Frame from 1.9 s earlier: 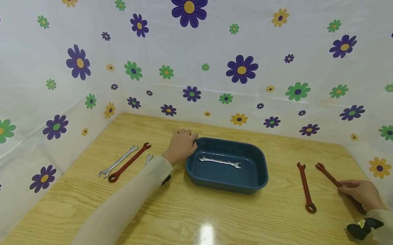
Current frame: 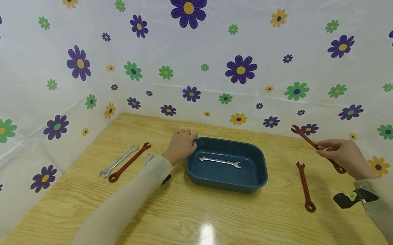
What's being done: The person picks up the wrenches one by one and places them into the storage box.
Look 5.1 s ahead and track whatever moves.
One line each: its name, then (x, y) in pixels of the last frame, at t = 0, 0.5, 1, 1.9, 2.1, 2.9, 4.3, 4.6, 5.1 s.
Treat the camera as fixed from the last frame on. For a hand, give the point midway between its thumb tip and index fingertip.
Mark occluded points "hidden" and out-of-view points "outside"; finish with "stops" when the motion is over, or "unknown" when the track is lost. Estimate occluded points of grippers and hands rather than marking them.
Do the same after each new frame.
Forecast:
red combination wrench: (319, 148) (298, 136) (274, 126) (238, 133) (233, 136) (224, 152) (219, 163) stops
right hand: (302, 147) (283, 136) (262, 128) (229, 134) (225, 137) (218, 152) (212, 161) stops

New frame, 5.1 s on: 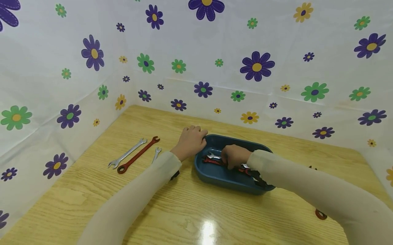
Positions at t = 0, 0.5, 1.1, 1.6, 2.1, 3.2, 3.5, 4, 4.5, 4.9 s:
red combination wrench: (319, 210) (319, 210) (319, 210) (319, 210) (319, 210) (319, 210) (319, 210) (319, 210) (319, 210) (330, 194)
right hand: (221, 163) (222, 162) (224, 161) (222, 157) (233, 143) (303, 151) (308, 158) (305, 172) (303, 179) (303, 182)

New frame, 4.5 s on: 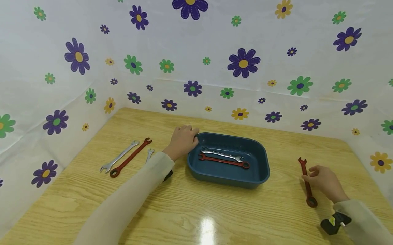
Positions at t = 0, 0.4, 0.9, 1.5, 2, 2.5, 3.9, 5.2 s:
red combination wrench: (307, 182) (307, 182) (307, 182) (307, 182) (309, 181) (310, 180) (317, 178) (301, 132)
right hand: (293, 171) (293, 173) (292, 174) (292, 177) (293, 174) (294, 177) (300, 175) (285, 134)

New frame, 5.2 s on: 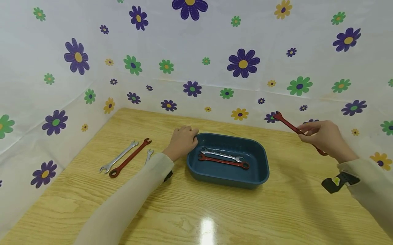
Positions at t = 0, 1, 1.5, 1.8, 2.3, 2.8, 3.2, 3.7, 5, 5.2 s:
red combination wrench: (300, 133) (252, 118) (235, 126) (227, 137) (223, 153) (223, 161) (224, 166) stops
right hand: (285, 134) (242, 121) (226, 129) (219, 138) (216, 153) (216, 160) (216, 164) (214, 166) (227, 145) (238, 135)

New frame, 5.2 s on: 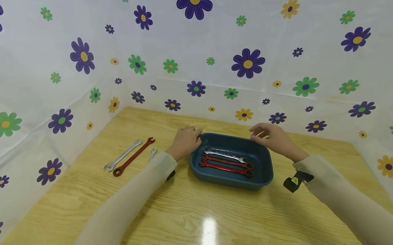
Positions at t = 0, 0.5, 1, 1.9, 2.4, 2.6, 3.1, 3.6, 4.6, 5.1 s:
left hand: (194, 136) (194, 136) (194, 136) (194, 136) (194, 136) (193, 136) (193, 137) (194, 135) (177, 130) (157, 138)
right hand: (242, 135) (258, 131) (253, 140) (248, 141) (255, 144) stops

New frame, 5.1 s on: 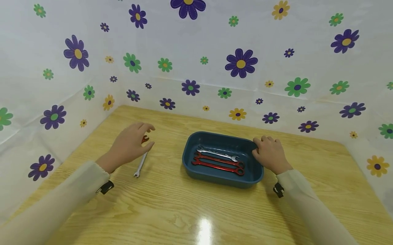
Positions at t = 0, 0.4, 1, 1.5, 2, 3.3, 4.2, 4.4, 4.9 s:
small silver wrench: (142, 163) (142, 163) (143, 159) (142, 158) stops
left hand: (150, 136) (143, 147) (142, 156) (138, 158) (135, 156) (133, 160) stops

